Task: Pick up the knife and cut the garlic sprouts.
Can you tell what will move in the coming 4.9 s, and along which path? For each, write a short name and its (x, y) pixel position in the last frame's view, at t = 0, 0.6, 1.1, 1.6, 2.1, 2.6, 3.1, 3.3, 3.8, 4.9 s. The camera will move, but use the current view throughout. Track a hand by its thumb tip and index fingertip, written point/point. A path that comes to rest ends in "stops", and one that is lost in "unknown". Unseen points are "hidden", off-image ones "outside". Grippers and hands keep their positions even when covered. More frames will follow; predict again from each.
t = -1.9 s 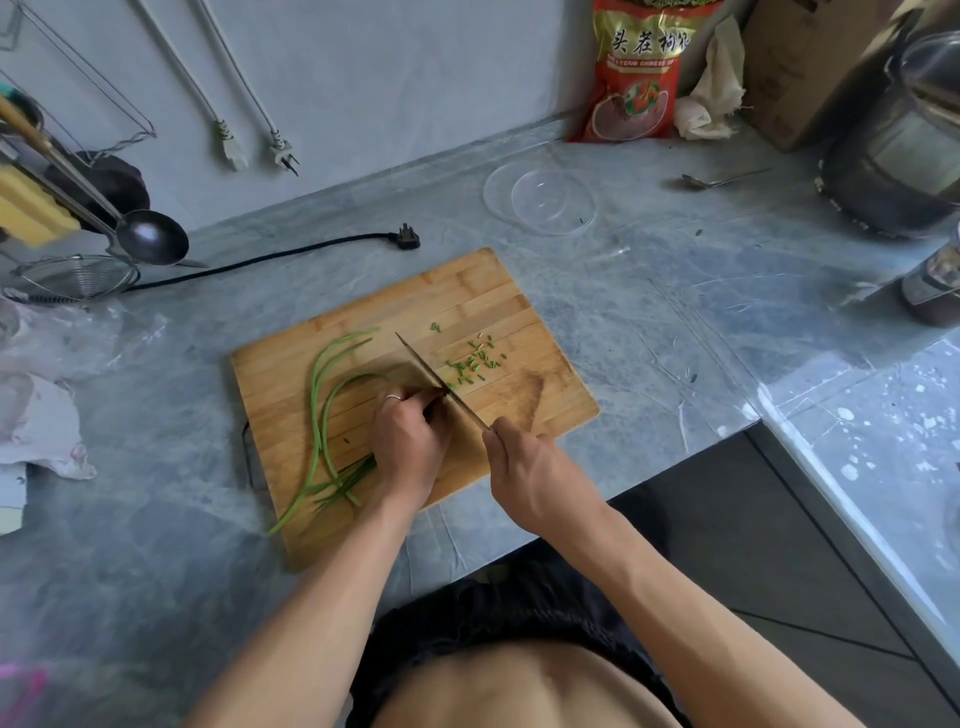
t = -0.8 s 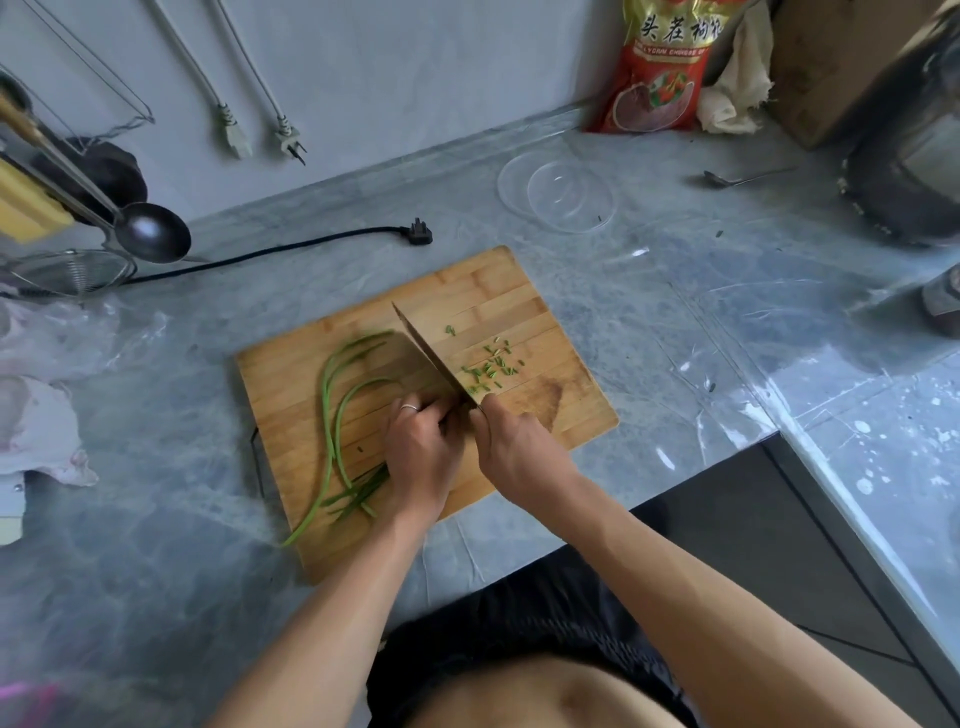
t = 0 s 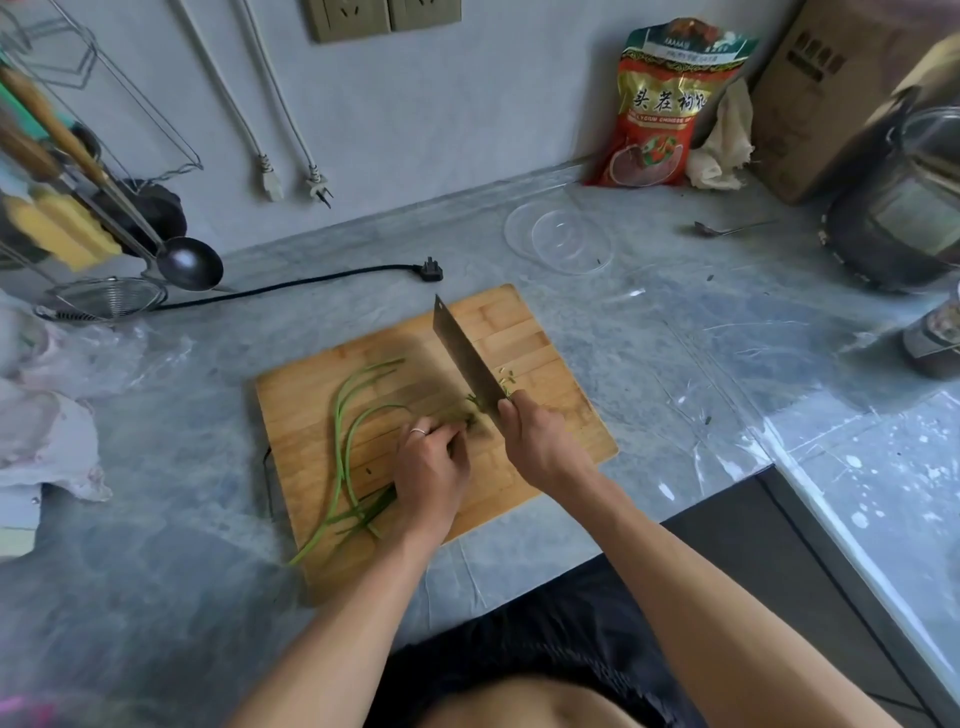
steel cleaver: (471, 365) (456, 385) (442, 375) (453, 322) (458, 385) (474, 367) (468, 369) (453, 383) (509, 365) (518, 379)
left hand: (456, 439)/(461, 430) (450, 440)/(458, 437) (452, 440)/(461, 445) (453, 440)/(458, 434) (445, 441)/(455, 432) (447, 443)/(454, 433) (446, 445)/(454, 434) (448, 445)/(451, 434) (443, 450)/(449, 439) (430, 425)/(466, 424)
right hand: (503, 398)/(512, 424) (493, 421)/(506, 451) (473, 415)/(487, 441) (484, 358)/(486, 389) (498, 408)/(508, 439) (507, 386)/(515, 419) (505, 391)/(513, 424) (492, 404)/(507, 436) (545, 398)/(548, 433) (547, 417)/(551, 449)

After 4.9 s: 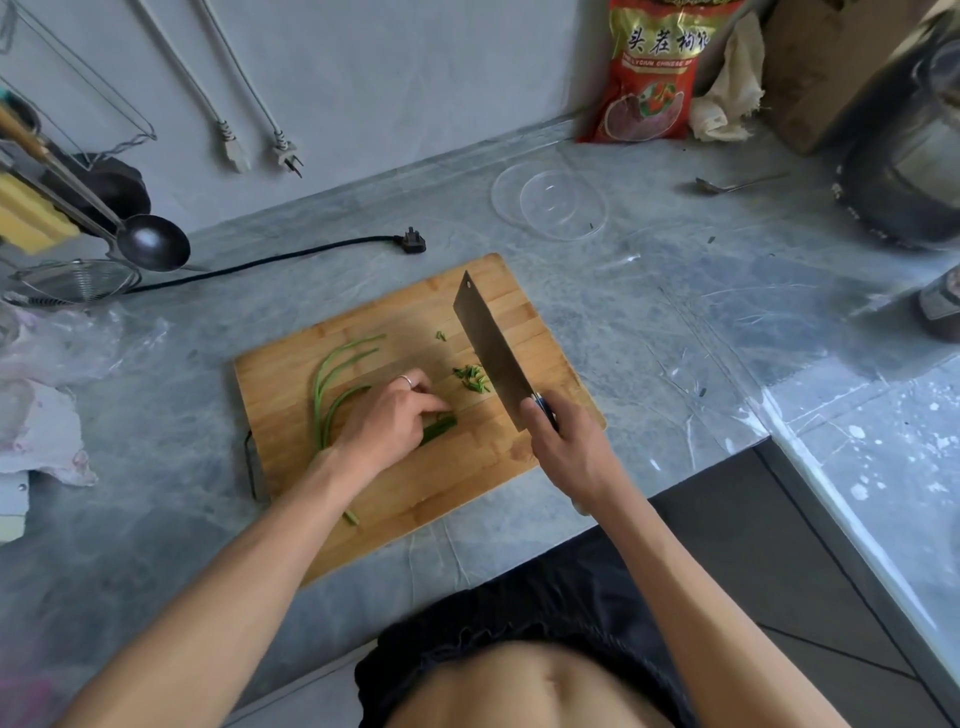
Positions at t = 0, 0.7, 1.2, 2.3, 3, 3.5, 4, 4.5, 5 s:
steel cleaver: (497, 357) (475, 371) (488, 370) (497, 370) (478, 370) (470, 374) (486, 370) (483, 373) (472, 380)
left hand: (411, 405)/(449, 403) (418, 386)/(418, 398) (458, 406)/(422, 418) (380, 346)/(387, 351) (385, 340)/(390, 347) (401, 378)/(401, 377) (406, 377)/(406, 357) (420, 419)/(413, 397) (417, 451)/(416, 443)
right hand: (526, 396)/(533, 429) (507, 412)/(521, 445) (519, 412)/(532, 447) (525, 413)/(537, 448) (508, 409)/(524, 445) (497, 413)/(516, 450) (513, 409)/(529, 446) (512, 411)/(526, 448) (506, 420)/(520, 455)

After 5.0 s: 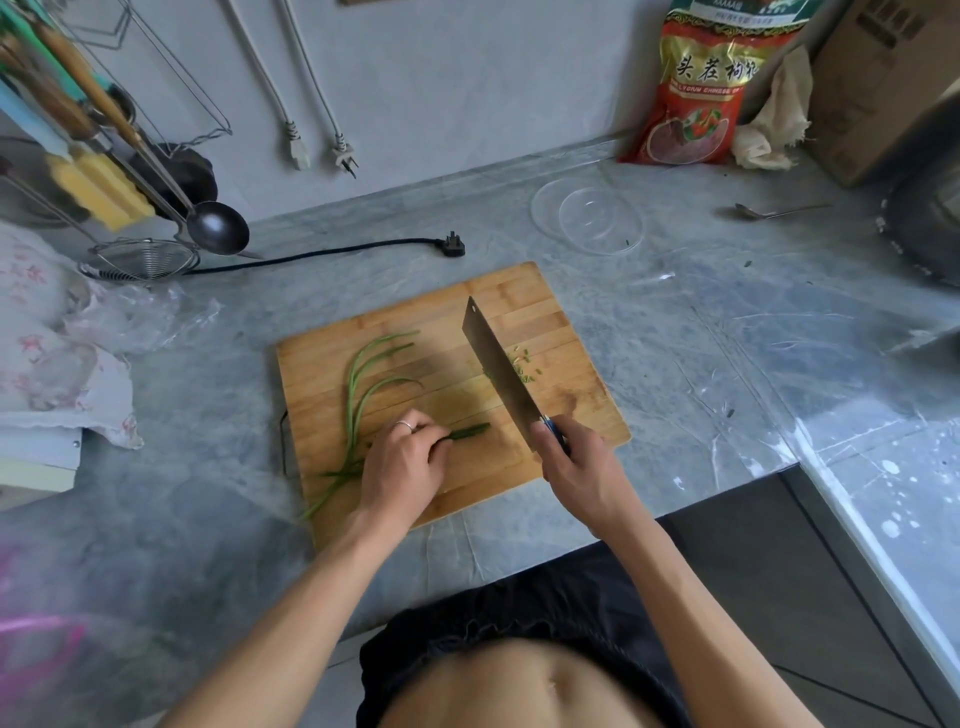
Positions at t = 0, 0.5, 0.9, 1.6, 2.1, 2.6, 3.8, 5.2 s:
steel cleaver: (504, 377) (490, 395) (488, 404) (495, 386) (489, 397) (488, 403) (478, 388) (491, 371)
left hand: (443, 444)/(442, 436) (455, 437)/(459, 430) (452, 442)/(456, 431) (463, 430)/(466, 426) (466, 429)/(479, 406) (471, 417)/(477, 408) (471, 410)/(479, 409) (465, 415)/(473, 403)
right hand: (535, 418)/(545, 454) (527, 432)/(547, 466) (529, 446)/(552, 480) (534, 428)/(558, 464) (533, 440)/(562, 476) (534, 442)/(564, 480) (515, 436)/(535, 458) (529, 408)/(546, 442)

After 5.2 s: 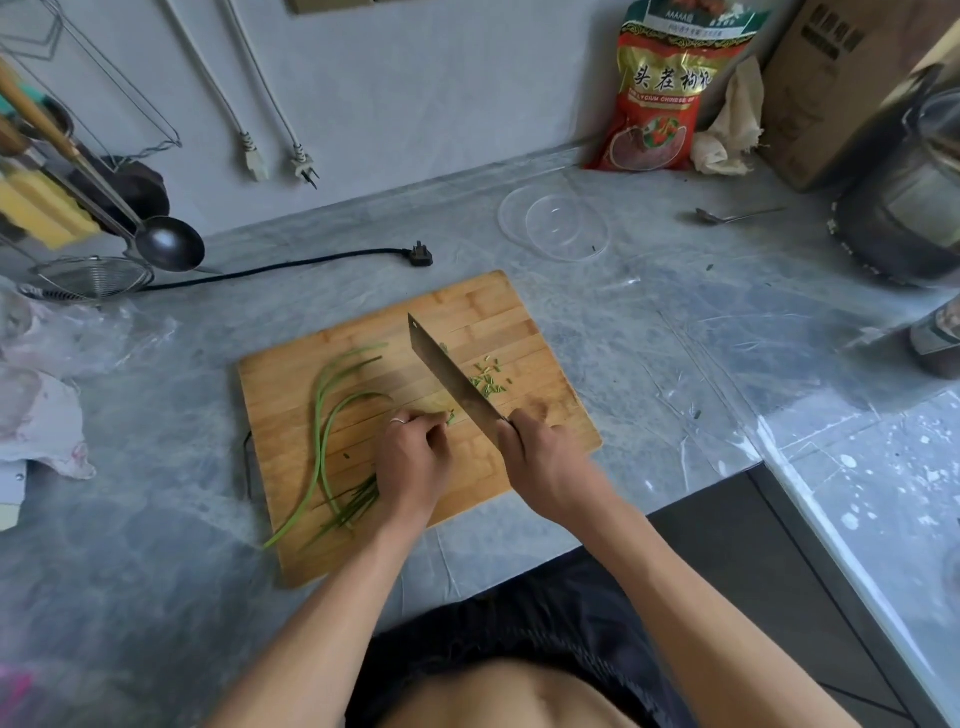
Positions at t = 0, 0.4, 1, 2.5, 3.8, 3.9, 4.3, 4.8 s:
steel cleaver: (459, 384) (461, 393) (452, 400) (443, 416) (436, 408) (429, 389) (440, 362) (443, 404)
left hand: (436, 427)/(445, 415) (443, 424)/(445, 421) (428, 438)/(429, 438) (434, 432)/(438, 421) (434, 441)/(438, 439) (435, 438)/(439, 436) (431, 438)/(437, 429) (427, 439)/(430, 431)
right hand: (498, 420)/(516, 454) (499, 429)/(516, 463) (493, 438)/(511, 470) (486, 460)/(509, 484) (471, 458)/(491, 477) (465, 434)/(484, 455) (474, 395)/(489, 426) (486, 444)/(507, 477)

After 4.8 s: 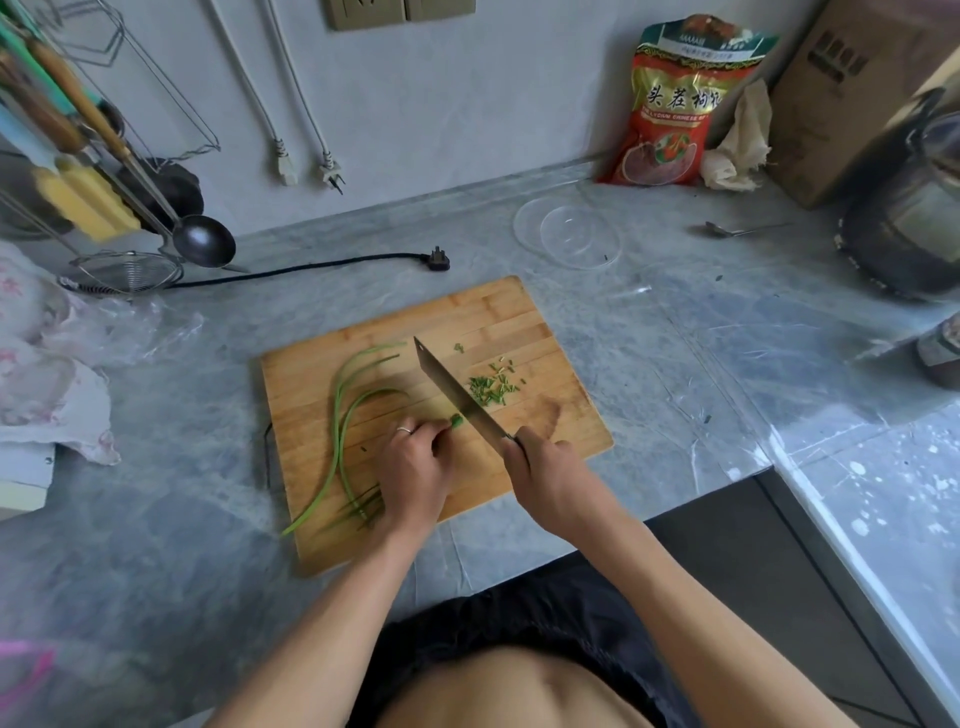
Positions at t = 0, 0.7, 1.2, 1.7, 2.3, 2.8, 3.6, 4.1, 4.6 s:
steel cleaver: (462, 396) (457, 416) (455, 417) (440, 399) (440, 382) (444, 384) (417, 357) (437, 353) (440, 398)
right hand: (503, 436)/(522, 469) (493, 462)/(512, 488) (491, 467)/(511, 489) (473, 450)/(492, 469) (474, 424)/(491, 448) (481, 420)/(497, 449) (443, 396)/(457, 423) (471, 391)/(478, 422) (482, 435)/(504, 467)

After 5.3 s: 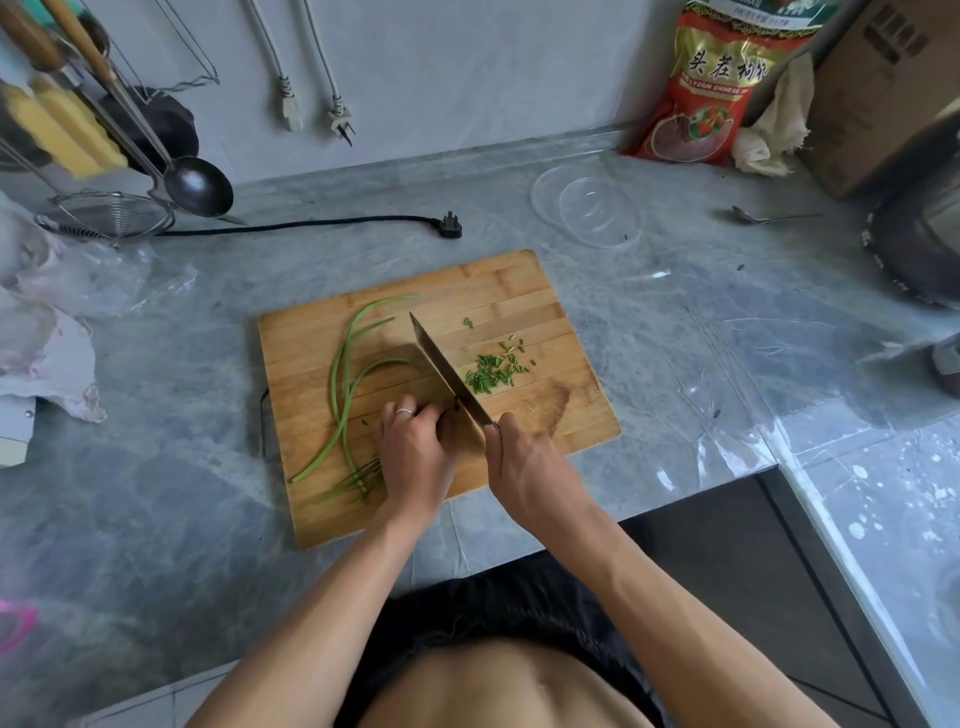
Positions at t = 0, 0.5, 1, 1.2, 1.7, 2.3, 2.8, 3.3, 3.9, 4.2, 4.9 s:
steel cleaver: (451, 375) (446, 374) (452, 340) (465, 337) (465, 369) (470, 378) (470, 380) (476, 384) (467, 405) (466, 405) (457, 400)
right hand: (485, 423)/(504, 448) (477, 427)/(497, 446) (476, 380)/(481, 410) (492, 378)/(498, 408) (497, 413)/(510, 445) (505, 420)/(519, 455) (507, 420)/(525, 457) (512, 431)/(532, 465) (505, 454)/(526, 479) (504, 453)/(527, 477) (493, 459)/(512, 474)

